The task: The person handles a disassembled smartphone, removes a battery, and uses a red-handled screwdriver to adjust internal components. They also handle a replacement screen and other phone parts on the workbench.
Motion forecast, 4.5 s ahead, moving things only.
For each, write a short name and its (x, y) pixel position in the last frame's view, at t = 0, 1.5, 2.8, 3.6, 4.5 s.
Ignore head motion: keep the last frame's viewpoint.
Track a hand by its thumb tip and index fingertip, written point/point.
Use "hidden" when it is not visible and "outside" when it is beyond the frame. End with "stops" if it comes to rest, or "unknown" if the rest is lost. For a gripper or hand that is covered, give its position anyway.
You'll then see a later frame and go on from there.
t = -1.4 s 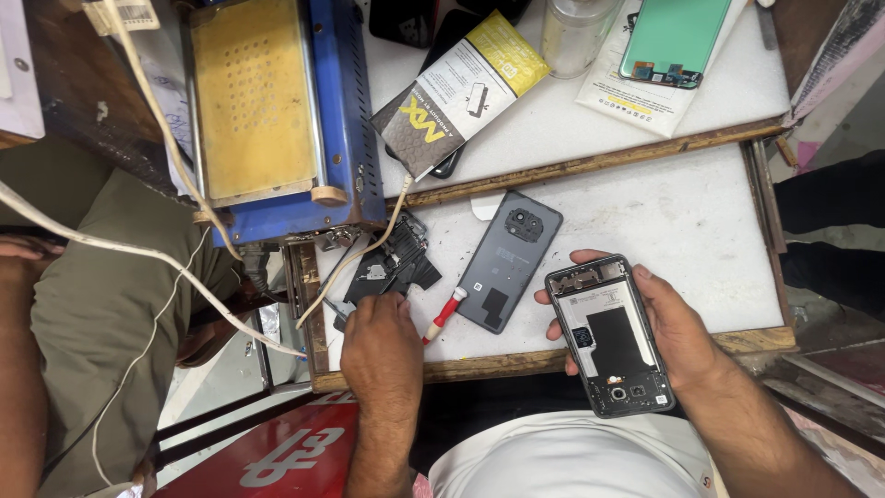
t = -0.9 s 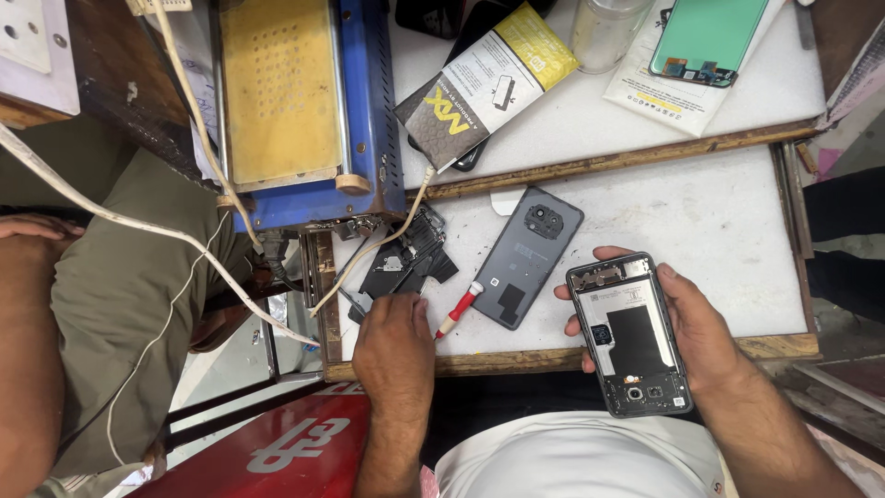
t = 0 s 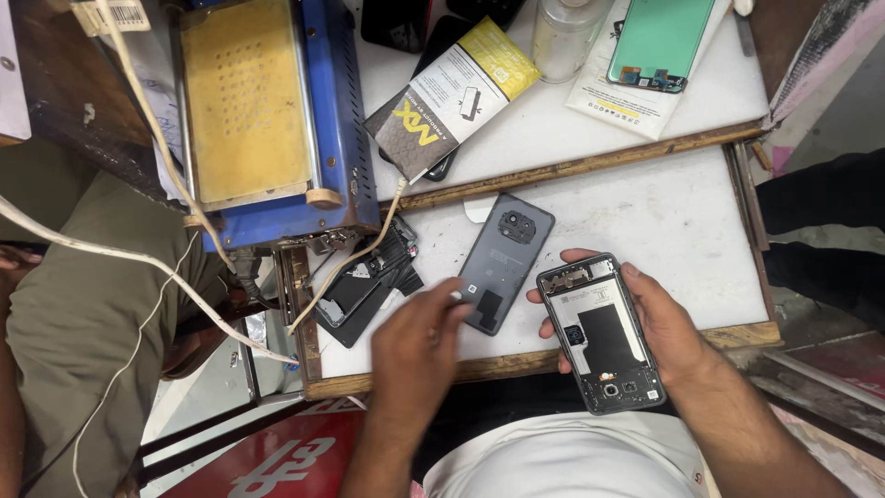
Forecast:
opened smartphone with exposed internals: (602, 333) (603, 339) (607, 351) stops
small metal cover bracket: (568, 279) (566, 288) (565, 309) (567, 300) (559, 310)
small flat metal pry blade: (456, 295) (528, 283) (528, 310) hidden hidden
left hand: (464, 306)/(457, 284) (519, 292)/(530, 274) (526, 311)/(534, 309) (543, 298)/(549, 283) (546, 298)/(554, 296)
right hand: (625, 261)/(561, 254) (622, 266)/(559, 262) (621, 285)/(557, 287) (618, 278)/(555, 279) (612, 284)/(549, 279)

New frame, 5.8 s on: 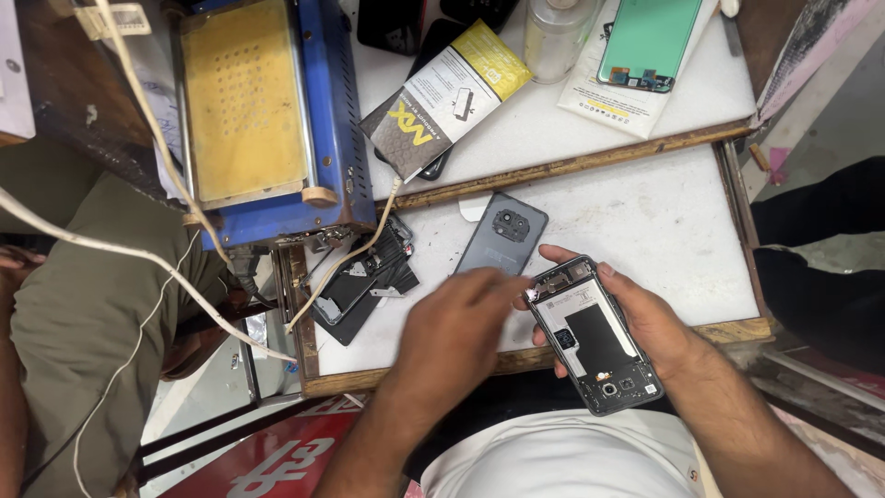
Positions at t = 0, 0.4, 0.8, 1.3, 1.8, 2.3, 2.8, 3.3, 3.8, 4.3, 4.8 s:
opened smartphone with exposed internals: (595, 335) (592, 336) (592, 336) (591, 336) (591, 338) (605, 344) (628, 249) (621, 267) (620, 273) (604, 279) (483, 261)
small metal cover bracket: (553, 284) (553, 281) (552, 279) (551, 276) (546, 283) (549, 314) (616, 350) (494, 252) stops
red-handled screwdriver: (429, 323) (429, 323) (429, 323) (429, 323) (429, 323) (429, 323) (429, 323) (424, 306) (419, 289) (425, 306) (425, 306)
left hand: (496, 318)/(513, 282) (532, 327)/(557, 271) (537, 313)/(563, 270) (532, 289)/(529, 285) (522, 282)/(519, 283) (541, 314)/(542, 318) (599, 345)/(603, 341) (487, 259)/(479, 247) (426, 293)/(410, 272) (614, 373)/(561, 277) (479, 350)/(424, 264)
right hand: (604, 259)/(542, 252) (597, 260)/(539, 258) (596, 264)/(544, 280) (594, 262)/(537, 256) (600, 264)/(541, 257) (645, 253)/(553, 257) (741, 242)/(659, 190) (691, 233)/(637, 195) (689, 236)/(635, 197) (677, 256)/(601, 227) (539, 306)/(562, 240)

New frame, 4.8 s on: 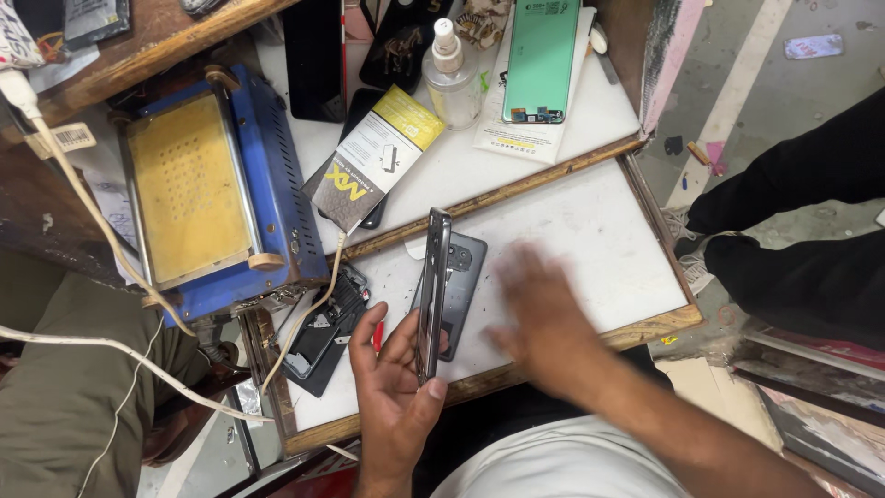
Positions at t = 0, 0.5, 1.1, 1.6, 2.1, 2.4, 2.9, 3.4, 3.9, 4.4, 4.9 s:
opened smartphone with exposed internals: (434, 295) (454, 290) (554, 259) (556, 252) (563, 254) stops
left hand: (439, 379)/(382, 306) (458, 371)/(400, 297) (585, 318)/(541, 257) (557, 329)/(536, 288) (521, 347)/(516, 327) (533, 357)/(519, 344) (547, 334)/(539, 301) (568, 341)/(558, 311) stops
right hand: (500, 328)/(509, 263) (502, 388)/(480, 342) (631, 303)/(619, 282) (595, 315)/(589, 285) (605, 322)/(602, 292) (599, 329)/(602, 288) (612, 320)/(611, 287) (630, 312)/(628, 297) (622, 310)/(636, 302) (619, 309)/(636, 305) (626, 314)/(637, 306)

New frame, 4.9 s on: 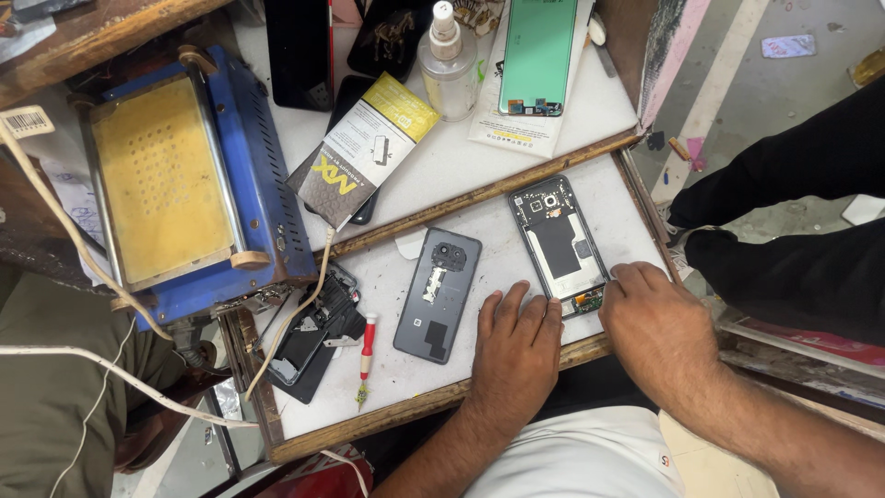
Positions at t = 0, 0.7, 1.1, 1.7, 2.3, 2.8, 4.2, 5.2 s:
opened smartphone with exposed internals: (560, 248) (562, 245) (561, 245) (561, 245) (561, 245) (561, 245) (554, 259) (590, 302)
left hand: (560, 329)/(554, 304) (562, 334)/(555, 305) (558, 341)/(552, 307) (540, 384)/(533, 350) (334, 362)/(316, 342) (385, 223)/(353, 182) (545, 345)/(534, 306) (549, 323)/(564, 311)
right hand: (616, 309)/(627, 301) (622, 295)/(622, 288) (625, 301)/(622, 288) (614, 331)/(611, 297) (568, 365)/(570, 343) (537, 389)/(527, 361) (596, 326)/(600, 322) (609, 324)/(607, 272)

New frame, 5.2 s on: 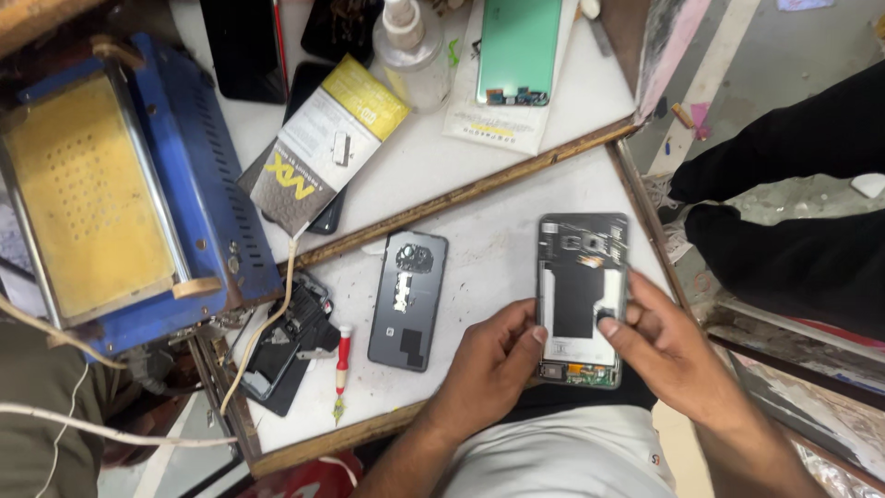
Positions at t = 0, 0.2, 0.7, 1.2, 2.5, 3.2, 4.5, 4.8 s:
left hand: (539, 325)/(555, 310) (536, 308)/(537, 321) (536, 273)/(539, 302) (537, 275)/(530, 300) (529, 294)/(538, 270) (535, 290)/(540, 267) (525, 260)/(526, 259) (519, 264)/(520, 254)
right hand: (603, 321)/(601, 264) (592, 331)/(576, 296) (594, 324)/(579, 290) (586, 323)/(576, 285) (582, 318)/(570, 280) (581, 317)/(567, 284) (576, 322)/(563, 291) (573, 323)/(559, 289)

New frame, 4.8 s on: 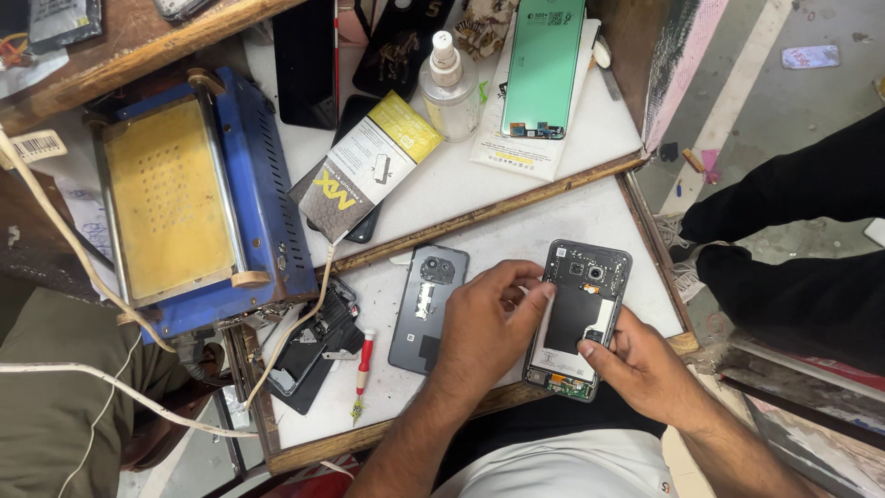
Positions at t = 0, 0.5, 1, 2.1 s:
opened smartphone with exposed internals: (577, 321) (575, 320) (578, 318) (553, 308)
left hand: (534, 283)/(536, 275) (541, 291)/(534, 288) (537, 321)/(524, 296) (547, 329)/(545, 300)

